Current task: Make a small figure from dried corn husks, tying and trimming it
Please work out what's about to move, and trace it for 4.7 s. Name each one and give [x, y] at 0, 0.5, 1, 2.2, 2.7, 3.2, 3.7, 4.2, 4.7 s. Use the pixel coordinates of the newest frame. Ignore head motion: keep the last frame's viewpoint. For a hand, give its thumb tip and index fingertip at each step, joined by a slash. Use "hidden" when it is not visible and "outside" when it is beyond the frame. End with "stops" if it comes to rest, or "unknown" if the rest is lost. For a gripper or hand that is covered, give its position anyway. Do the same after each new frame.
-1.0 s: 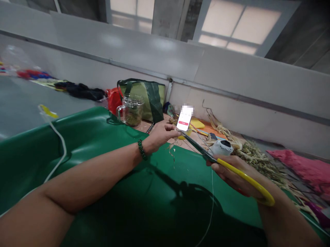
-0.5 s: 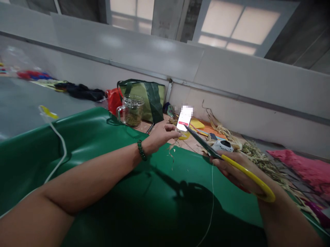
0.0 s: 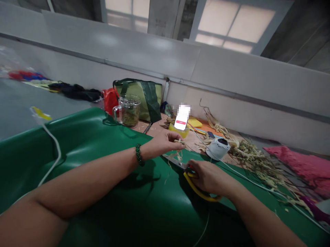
red and yellow handled scissors: [188, 172] [194, 183] stops
small corn husk figure: [180, 145] [184, 156] [186, 157] [190, 151] [188, 155] [186, 153] [187, 155] stops
left hand: [188, 149]/[182, 147] [187, 161]/[187, 162] [186, 161]/[189, 157] [191, 153]/[189, 147] [186, 158]/[192, 155] [190, 157]/[187, 159] [188, 157]/[187, 159] [186, 159]/[187, 159] [185, 160]/[187, 161]
right hand: [193, 177]/[189, 171] [191, 160]/[192, 164] [192, 163]/[193, 168] [195, 154]/[197, 159] [193, 153]/[194, 159] [190, 159]/[191, 160] [188, 161]/[191, 164] [189, 163]/[191, 166] [187, 165]/[190, 167]

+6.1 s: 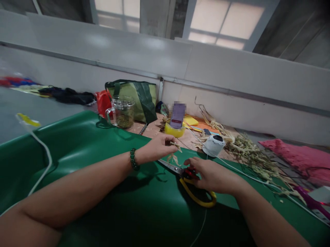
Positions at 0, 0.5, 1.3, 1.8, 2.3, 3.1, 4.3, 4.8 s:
red and yellow handled scissors: [188, 178] [191, 167] [208, 149] [200, 154] [202, 157] [202, 157] [203, 157] [204, 154]
small corn husk figure: [176, 146] [171, 144] [169, 137] [165, 129] [163, 126] [163, 127] stops
left hand: [178, 149]/[178, 149] [176, 145]/[175, 145] [173, 138]/[171, 138] [168, 133]/[167, 133] [165, 127]/[164, 130] [165, 128]/[165, 131] [165, 130]/[164, 133] [167, 132]/[164, 133]
right hand: [197, 180]/[186, 169] [197, 174]/[188, 161] [194, 150]/[195, 141] [193, 155]/[189, 154] [194, 157]/[193, 162] [194, 159]/[199, 169] [194, 160]/[206, 173] [192, 158]/[204, 168]

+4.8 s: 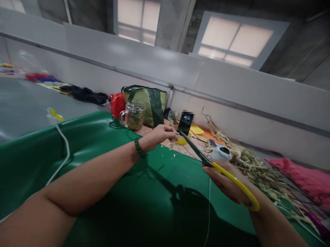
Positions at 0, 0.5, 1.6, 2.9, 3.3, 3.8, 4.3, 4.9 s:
red and yellow handled scissors: [213, 165] [190, 170] [194, 178] stops
small corn husk figure: [175, 136] [182, 142] [190, 161] [189, 159] [189, 165] [185, 164] [185, 163] [183, 162]
left hand: [178, 138]/[175, 139] [186, 147]/[181, 141] [196, 169]/[190, 170] [193, 164]/[188, 165] [194, 169]/[187, 170] [190, 166]/[185, 169] [195, 164]/[185, 170] [186, 167]/[182, 167]
right hand: [201, 167]/[212, 179] [190, 172]/[189, 164] [193, 160]/[192, 162] [191, 158]/[190, 163] [190, 158]/[190, 162] [187, 159]/[185, 164] stops

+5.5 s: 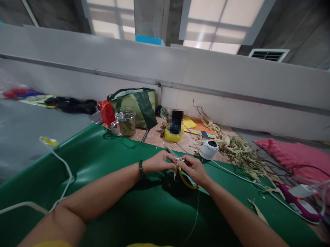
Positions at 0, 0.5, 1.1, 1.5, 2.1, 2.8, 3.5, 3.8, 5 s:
left hand: [179, 168]/[177, 169] [181, 163]/[177, 166] [182, 165]/[180, 170] [183, 168]/[179, 168] [182, 166]/[179, 165] [181, 165]/[179, 163] [178, 163]/[177, 162] [180, 165]/[179, 157] [177, 149]/[176, 155]
right hand: [177, 162]/[178, 166] [181, 156]/[179, 162] [182, 162]/[178, 160] [179, 166]/[180, 165] [179, 167]/[181, 162] [181, 164]/[180, 166] [178, 165]/[181, 164] stops

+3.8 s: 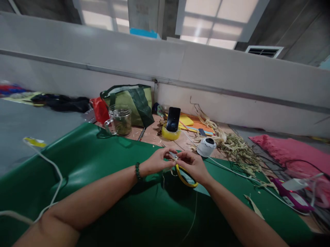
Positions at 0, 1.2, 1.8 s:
small corn husk figure: [173, 161] [174, 163] [240, 172]
left hand: [178, 164]/[177, 156] [174, 147]/[173, 153] [176, 164]/[177, 166]
right hand: [174, 162]/[177, 157] [176, 163]/[178, 160] [246, 167]/[244, 165]

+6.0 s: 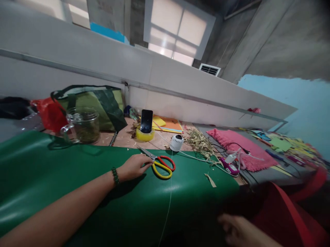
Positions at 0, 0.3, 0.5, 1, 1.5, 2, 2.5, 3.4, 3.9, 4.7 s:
white thread spool: [176, 143] [176, 143] [176, 143] [183, 132] [166, 135] [161, 187] [142, 144] [179, 122] [178, 127] [176, 124]
left hand: [151, 165]/[153, 166] [150, 165]/[152, 166] [149, 165]/[151, 166] [150, 158]/[154, 149] [169, 145]/[166, 133] [141, 186]/[160, 159] [144, 166]/[151, 141] [147, 157]/[145, 138] [136, 160]/[140, 155] [133, 157]/[136, 153]

